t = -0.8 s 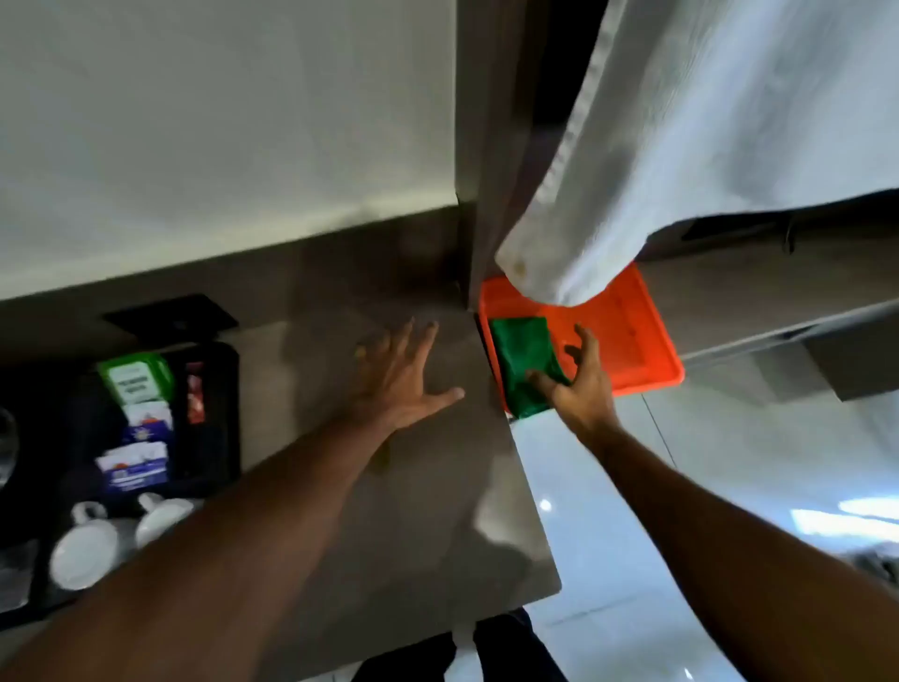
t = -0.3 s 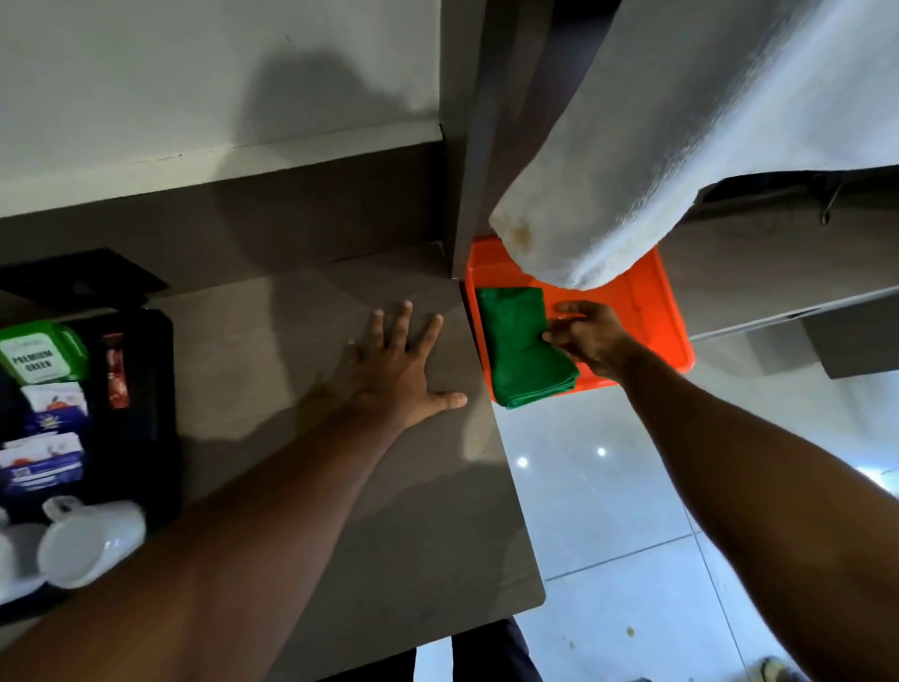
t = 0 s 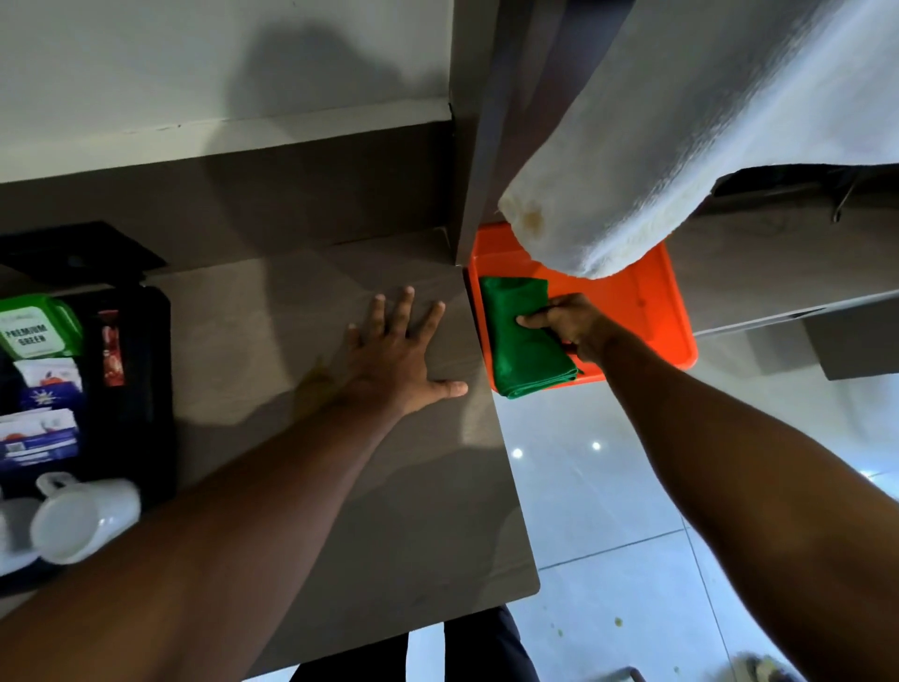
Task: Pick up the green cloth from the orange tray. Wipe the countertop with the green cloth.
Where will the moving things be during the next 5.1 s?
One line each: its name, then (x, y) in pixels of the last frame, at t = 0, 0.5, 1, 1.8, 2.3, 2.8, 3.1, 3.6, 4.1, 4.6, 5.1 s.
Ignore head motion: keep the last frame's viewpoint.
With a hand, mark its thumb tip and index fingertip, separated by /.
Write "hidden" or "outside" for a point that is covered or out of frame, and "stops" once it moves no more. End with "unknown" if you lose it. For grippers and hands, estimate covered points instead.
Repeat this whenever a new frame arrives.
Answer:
green cloth: (524, 336) (525, 326) (389, 382) (328, 333) (350, 292) (345, 309) (394, 444) (424, 500) (408, 382) (369, 524) (351, 369)
left hand: (468, 386)/(437, 296) (448, 401)/(417, 300) (340, 578)/(283, 502) (331, 584)/(282, 502) (310, 599)/(275, 515) (289, 620)/(248, 537) stops
right hand: (516, 327)/(518, 319) (523, 309)/(542, 287) (349, 429)/(365, 394) (272, 358)/(287, 313) (290, 308)/(308, 268) (287, 339)/(301, 296) (360, 486)/(355, 435) (393, 562)/(383, 505) (383, 424)/(384, 376) (314, 571)/(322, 509) (311, 435)/(321, 370)

